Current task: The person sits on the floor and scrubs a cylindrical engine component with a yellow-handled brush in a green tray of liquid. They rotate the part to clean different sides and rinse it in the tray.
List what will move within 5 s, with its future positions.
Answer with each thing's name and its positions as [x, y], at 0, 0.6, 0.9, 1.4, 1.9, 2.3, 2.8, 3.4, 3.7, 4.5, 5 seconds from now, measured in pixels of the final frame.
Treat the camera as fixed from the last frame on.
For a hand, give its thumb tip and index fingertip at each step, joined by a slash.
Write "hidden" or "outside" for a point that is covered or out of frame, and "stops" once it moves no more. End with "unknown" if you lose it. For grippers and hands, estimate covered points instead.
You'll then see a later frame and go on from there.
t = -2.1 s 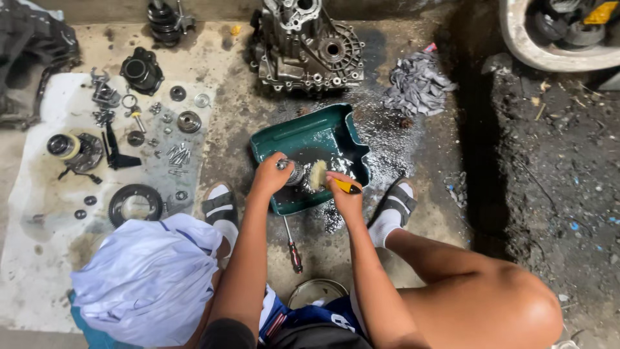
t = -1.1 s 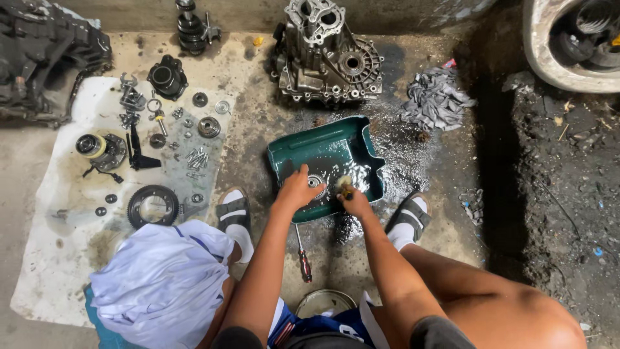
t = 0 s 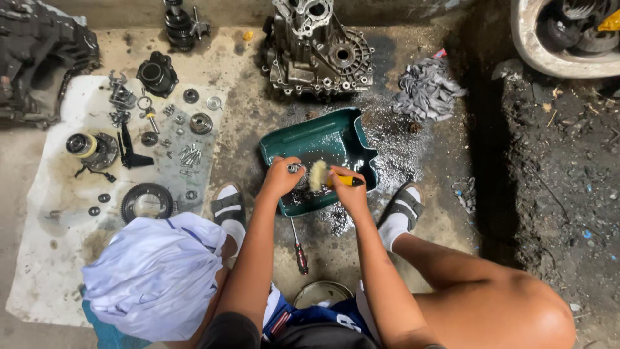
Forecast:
cylindrical metal gear shaft: [297, 173] [301, 174] [299, 173] [304, 178] [304, 179] [298, 179] [297, 178] [298, 179] [299, 179] [299, 185] [294, 176]
yellow-handled brush: [335, 178] [342, 172] [335, 172] [348, 177] [339, 180] [337, 174] [333, 177] [335, 171] [342, 177] [338, 175] [346, 170]
left hand: [306, 169]/[299, 160] [310, 161]/[298, 159] [305, 162]/[298, 158] [311, 162]/[305, 164] [307, 171]/[288, 168] [306, 174]/[296, 167] [303, 175]/[299, 163] [305, 180]/[303, 163] [305, 182]/[296, 169] [307, 189]/[304, 169] [299, 169]/[295, 162]
right hand: [329, 174]/[329, 170] [335, 168]/[337, 164] [322, 173]/[325, 166] [348, 173]/[347, 170] [334, 178]/[335, 177] [334, 172]/[331, 172] [328, 174]/[330, 172] [334, 173]/[328, 168] [340, 171]/[336, 167] [333, 174]/[329, 170] [340, 163]/[340, 161]

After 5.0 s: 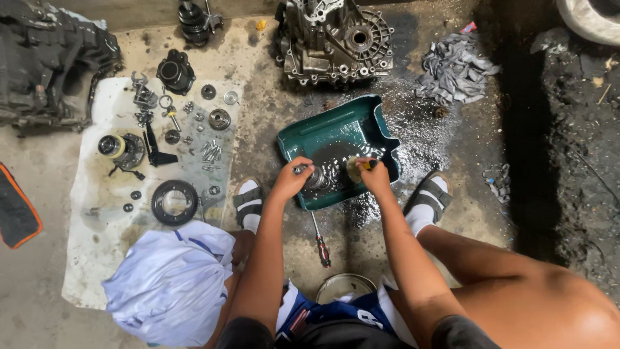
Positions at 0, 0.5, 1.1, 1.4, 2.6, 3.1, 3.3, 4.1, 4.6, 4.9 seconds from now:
yellow-handled brush: [362, 167] [341, 177] [345, 176] [346, 180] [358, 172] [350, 165] [350, 167] [355, 169] [358, 172] [357, 175]
left hand: [314, 167]/[310, 160] [319, 177]/[309, 162] [319, 167]/[307, 167] [320, 164]/[311, 164] [313, 169]/[299, 164] [312, 166]/[304, 168] [317, 170]/[306, 167] [330, 180]/[318, 166] [333, 166]/[327, 159] [326, 169]/[324, 161]
right hand: [356, 160]/[356, 157] [339, 180]/[337, 169] [348, 169]/[347, 165] [348, 172]/[347, 169] [353, 164]/[352, 155] [343, 166]/[341, 160] [344, 168]/[342, 161] [352, 168]/[345, 156] [355, 167]/[357, 162] [355, 169]/[357, 164]

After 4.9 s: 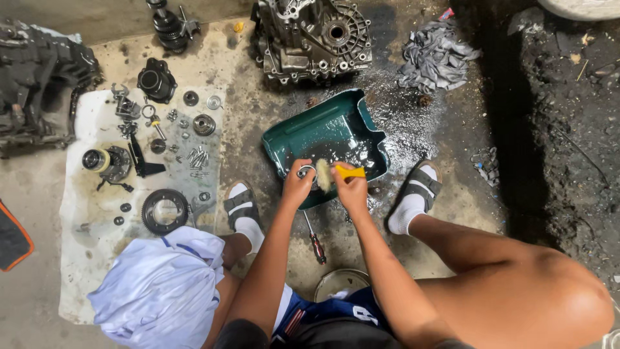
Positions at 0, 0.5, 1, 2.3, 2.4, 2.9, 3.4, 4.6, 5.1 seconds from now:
yellow-handled brush: [341, 173] [356, 168] [343, 164] [346, 153] [348, 153] [346, 162] [345, 161] [350, 165] [357, 162]
left hand: [310, 169]/[309, 161] [316, 168]/[303, 155] [309, 167]/[301, 160] [315, 172]/[306, 164] [316, 173]/[309, 162] [313, 166]/[292, 159] [323, 187]/[309, 165] [320, 166]/[312, 158] [320, 167]/[307, 161]
right hand: [338, 167]/[340, 162] [348, 160]/[348, 160] [338, 160]/[341, 155] [341, 148]/[348, 145] [344, 149]/[345, 142] [346, 156]/[343, 155] [344, 154]/[343, 156] [342, 157]/[338, 154] [351, 162]/[351, 158]

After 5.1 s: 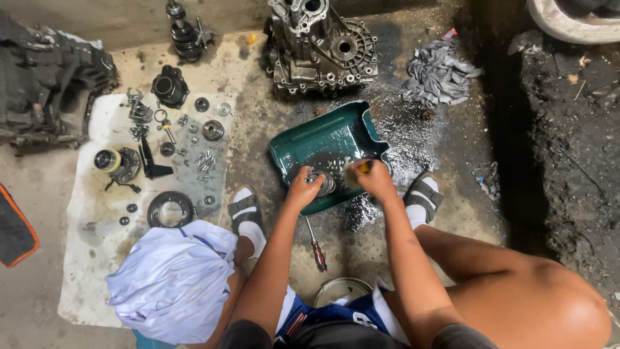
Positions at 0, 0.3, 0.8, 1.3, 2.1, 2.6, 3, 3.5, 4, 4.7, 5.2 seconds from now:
yellow-handled brush: [358, 171] [355, 168] [352, 173] [346, 168] [357, 163] [351, 175] [365, 159] [354, 164] [361, 161] [350, 169] [354, 163]
left hand: [323, 174]/[311, 169] [328, 174]/[315, 168] [323, 180]/[314, 167] [323, 184]/[315, 167] [329, 190]/[321, 169] [336, 185]/[325, 170] [324, 167]/[318, 159] [331, 175]/[315, 164] [333, 177]/[323, 165] [322, 167]/[313, 169] [326, 166]/[318, 169]
right hand: [352, 170]/[352, 167] [350, 168]/[349, 165] [347, 174]/[343, 161] [344, 165]/[343, 160] [352, 163]/[353, 160] [345, 171]/[346, 166] [359, 157]/[359, 152] [350, 163]/[350, 159] [355, 159]/[354, 154] [348, 168]/[346, 161] [352, 161]/[350, 155]

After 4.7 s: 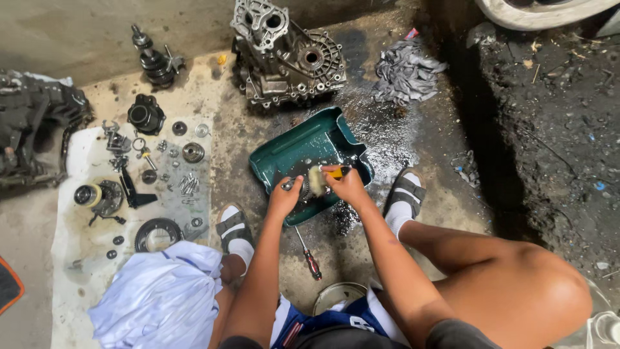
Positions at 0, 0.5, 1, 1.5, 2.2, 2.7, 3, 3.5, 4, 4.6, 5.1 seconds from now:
cylindrical metal gear shaft: [294, 187] [299, 185] [302, 180] [303, 187] [310, 185] [323, 180] [325, 178] [333, 172] [326, 167] stops
yellow-handled brush: [329, 175] [331, 169] [329, 170] [336, 171] [335, 169] [362, 155] [371, 132] [361, 168] [340, 164] stops
left hand: [302, 177]/[295, 179] [306, 175]/[299, 179] [307, 173]/[297, 170] [309, 188]/[294, 180] [322, 193]/[306, 177] [336, 180]/[325, 168] [341, 177]/[336, 172] [346, 164]/[338, 171] [338, 163]/[334, 167] [340, 162]/[332, 174] [341, 162]/[332, 175]
right hand: [327, 175]/[324, 168] [330, 167]/[327, 162] [323, 170]/[321, 165] [331, 172]/[326, 163] [334, 166]/[330, 164] [354, 149]/[352, 147] [362, 127]/[361, 123] [348, 168]/[346, 155] [331, 166]/[326, 156] stops

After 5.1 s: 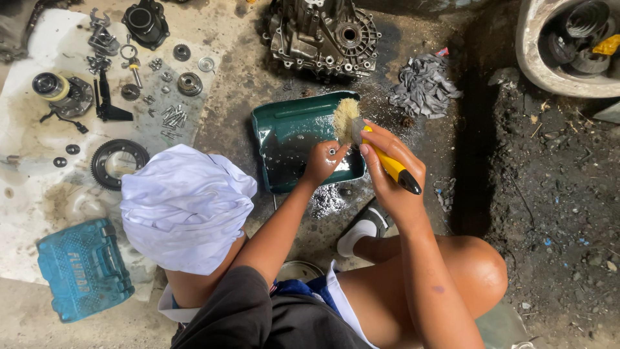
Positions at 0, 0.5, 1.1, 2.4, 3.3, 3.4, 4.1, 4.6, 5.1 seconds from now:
cylindrical metal gear shaft: [331, 151] [332, 152] [332, 152] [332, 154] [330, 152] [329, 152] [328, 151] [317, 145] [320, 143]
yellow-handled brush: [374, 147] [377, 149] [375, 149] [372, 153] [369, 148] [369, 147] [377, 137] [343, 139] [333, 155]
left hand: [348, 146]/[334, 156] [349, 147]/[334, 157] [349, 147]/[334, 158] [348, 150]/[332, 160] [345, 148]/[332, 157] [344, 149]/[331, 156] [346, 148]/[334, 155] [332, 135]/[319, 146] [336, 135]/[325, 143]
right hand: [364, 147]/[364, 135] [365, 147]/[366, 134] [364, 147]/[363, 135] [362, 150]/[361, 139] [359, 148]/[359, 137] [359, 149]/[359, 136] [367, 138]/[367, 123] [340, 138]/[340, 135] [327, 161]/[327, 145]

